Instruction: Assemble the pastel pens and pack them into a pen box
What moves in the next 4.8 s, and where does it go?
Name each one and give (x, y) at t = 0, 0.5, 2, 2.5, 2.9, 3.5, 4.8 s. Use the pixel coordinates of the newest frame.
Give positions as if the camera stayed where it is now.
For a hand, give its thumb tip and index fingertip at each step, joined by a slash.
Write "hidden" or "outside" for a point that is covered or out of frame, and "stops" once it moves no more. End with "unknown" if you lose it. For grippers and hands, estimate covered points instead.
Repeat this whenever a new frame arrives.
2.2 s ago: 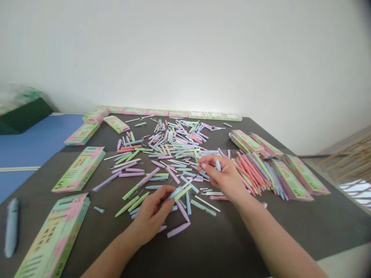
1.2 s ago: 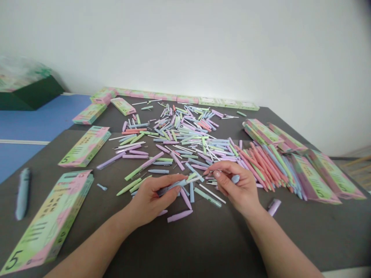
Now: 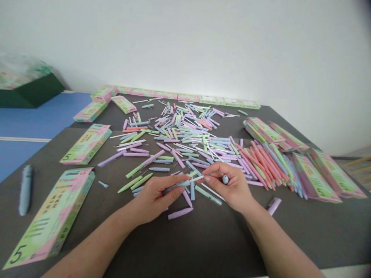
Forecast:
light blue pen tip section: (225, 179) (232, 173) (224, 165) (206, 175) (201, 179) (198, 182) (198, 180)
right hand: (205, 178)/(204, 176) (218, 171)/(210, 162) (232, 160)/(223, 164) (208, 176)/(207, 173) (204, 181)/(205, 177) (198, 182)/(198, 185) (202, 179)/(203, 183)

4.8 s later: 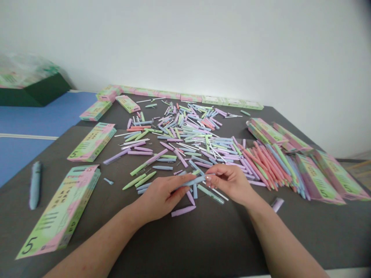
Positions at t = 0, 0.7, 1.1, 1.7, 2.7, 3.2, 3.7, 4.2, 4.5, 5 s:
left hand: (187, 190)/(196, 179) (186, 186)/(194, 178) (188, 189)/(196, 179) (185, 185)/(192, 178) (189, 192)/(194, 182) (189, 191)/(187, 190) (188, 188)/(186, 182) (188, 190)/(187, 185) stops
right hand: (205, 178)/(206, 182) (207, 178)/(207, 174) (206, 171)/(211, 187) (208, 179)/(208, 172) (202, 171)/(208, 192) (201, 176)/(204, 192) (200, 181)/(200, 180) (199, 176)/(208, 191) (200, 185)/(197, 178) (199, 178)/(203, 192)

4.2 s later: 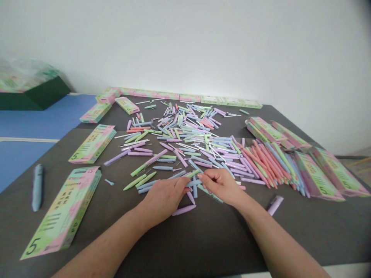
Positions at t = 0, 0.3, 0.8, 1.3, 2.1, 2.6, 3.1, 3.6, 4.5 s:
light blue pen barrel: (189, 184) (188, 182) (189, 184) (188, 183) (188, 181) (184, 179) stops
light blue pen tip section: (198, 182) (198, 179) (197, 183) (200, 179) (203, 175) (219, 162) (229, 171) (222, 170) (226, 166)
right hand: (199, 176)/(208, 190) (200, 184)/(197, 178) (198, 177)/(202, 191) (198, 184)/(197, 180) (202, 178)/(204, 177) (222, 161)/(222, 160) (224, 162)/(226, 161) (219, 171)/(219, 171) (227, 169)/(227, 170)

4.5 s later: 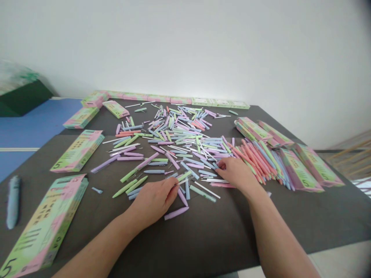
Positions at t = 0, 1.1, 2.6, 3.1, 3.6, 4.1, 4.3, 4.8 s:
light blue pen barrel: (175, 181) (177, 184) (177, 188) (178, 189) (179, 189) (179, 188) stops
light blue pen tip section: (217, 166) (207, 173) (195, 183) (194, 184) (194, 184) (193, 184) (192, 182) (190, 183)
left hand: (176, 188)/(176, 188) (179, 188)/(178, 188) (182, 192)/(182, 186) (182, 194)/(182, 187) (182, 194)/(181, 187) (181, 192)/(179, 188) stops
right hand: (219, 168)/(219, 169) (203, 178)/(200, 174) (189, 187)/(185, 185) (188, 188)/(184, 187) (187, 188)/(184, 190) (188, 185)/(190, 193) (193, 187)/(193, 181) (191, 182)/(192, 187)

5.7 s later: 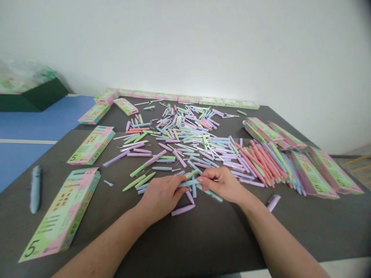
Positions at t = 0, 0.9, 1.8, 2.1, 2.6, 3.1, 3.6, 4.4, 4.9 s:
light blue pen barrel: (185, 184) (184, 184) (187, 177) (187, 177) (188, 177) (203, 197) stops
light blue pen tip section: (197, 181) (199, 180) (202, 174) (200, 175) (204, 168) stops
left hand: (187, 188)/(185, 182) (187, 188)/(184, 183) (181, 179)/(182, 178) (182, 180)/(183, 177) (186, 187)/(191, 173) (200, 222)/(215, 199) (200, 222)/(211, 208) (199, 219)/(212, 207) (198, 219)/(211, 207)
right hand: (198, 180)/(202, 190) (198, 185)/(196, 182) (202, 178)/(202, 175) (201, 177)/(201, 176) (208, 167)/(206, 166) (208, 163)/(206, 164) (208, 166)/(204, 166) stops

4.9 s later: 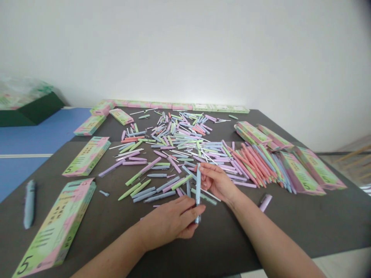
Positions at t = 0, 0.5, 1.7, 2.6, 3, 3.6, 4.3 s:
light blue pen barrel: (198, 199) (198, 180) (266, 153) (262, 154) hidden hidden hidden
light blue pen tip section: (198, 174) (208, 165) (260, 146) (257, 146) hidden hidden hidden
left hand: (193, 224)/(205, 211) (189, 204)/(200, 193) (191, 171)/(195, 164) (192, 173)/(197, 169) (200, 179)/(205, 167) (182, 210)/(194, 188) (185, 196)/(193, 179)
right hand: (200, 170)/(196, 170) (210, 162)/(209, 163) (263, 158)/(259, 160) (265, 158)/(262, 159) (221, 176)/(226, 155) (216, 198)/(219, 169) (196, 184)/(200, 163)

